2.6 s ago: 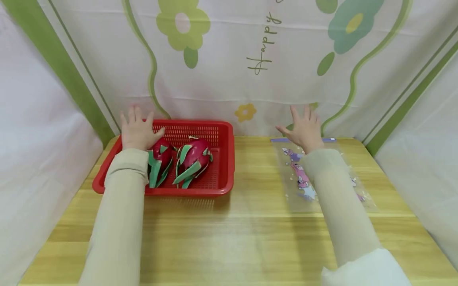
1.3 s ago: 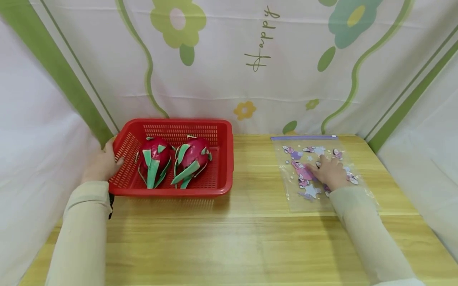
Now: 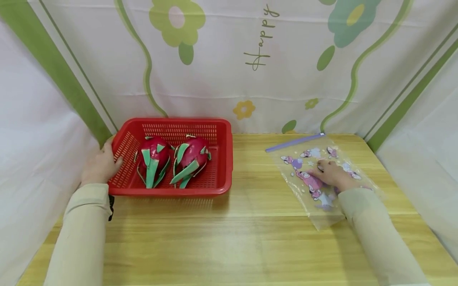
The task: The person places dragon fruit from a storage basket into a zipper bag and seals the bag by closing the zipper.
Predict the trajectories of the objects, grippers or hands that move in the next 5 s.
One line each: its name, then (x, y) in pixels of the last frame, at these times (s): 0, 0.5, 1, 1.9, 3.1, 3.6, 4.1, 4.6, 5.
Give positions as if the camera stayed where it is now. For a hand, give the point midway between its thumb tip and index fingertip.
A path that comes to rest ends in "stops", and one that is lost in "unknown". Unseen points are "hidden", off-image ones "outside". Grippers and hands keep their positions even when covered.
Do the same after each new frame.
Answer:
right hand: (316, 167) (321, 171) (319, 168) (318, 168) (306, 166) (306, 166) (306, 168) (305, 166) (291, 166)

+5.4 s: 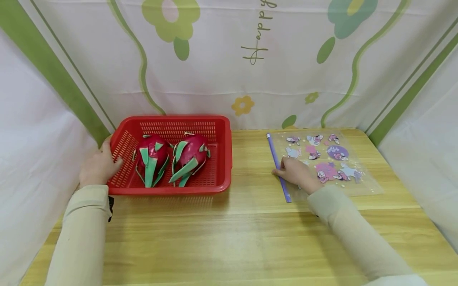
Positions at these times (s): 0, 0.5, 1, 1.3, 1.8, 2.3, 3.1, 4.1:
clear printed zipper bag: (321, 162) (322, 162) (322, 161) (321, 159) (322, 157) (323, 157) (320, 154) (317, 153)
right hand: (279, 172) (283, 167) (286, 161) (287, 160) (290, 152) (298, 156) (295, 148) (293, 143)

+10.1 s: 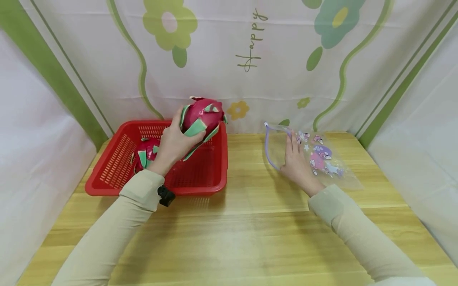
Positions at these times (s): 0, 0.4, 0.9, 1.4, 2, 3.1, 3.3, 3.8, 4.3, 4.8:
clear printed zipper bag: (311, 157) (312, 158) (308, 157) (305, 157) (303, 158) (301, 157) (299, 157) (295, 160) stops
red dragon fruit: (202, 121) (222, 129) (234, 138) (253, 145) (261, 150) stops
left hand: (194, 118) (213, 125) (227, 133) (242, 142) (251, 145) (253, 147) (254, 148) (255, 149) (250, 146) (250, 148)
right hand: (289, 152) (290, 152) (288, 151) (285, 149) (282, 148) (277, 151) (274, 153) (269, 151) (266, 151) (270, 151)

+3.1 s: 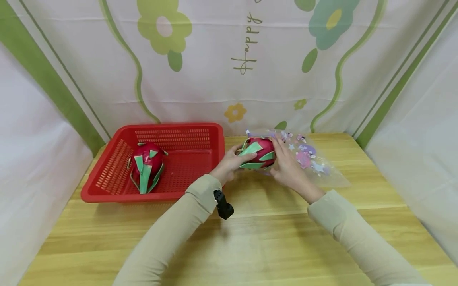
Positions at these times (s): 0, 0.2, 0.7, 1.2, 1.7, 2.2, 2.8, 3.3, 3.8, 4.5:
right hand: (274, 153) (271, 155) (266, 154) (263, 153) (267, 153) (268, 153) (269, 153) (268, 154) (266, 156) (266, 160)

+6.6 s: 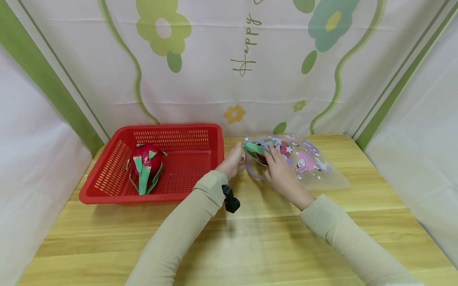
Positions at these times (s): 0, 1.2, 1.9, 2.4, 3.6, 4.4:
left hand: (242, 145) (223, 131) (154, 138) (141, 157) (142, 158) (125, 149)

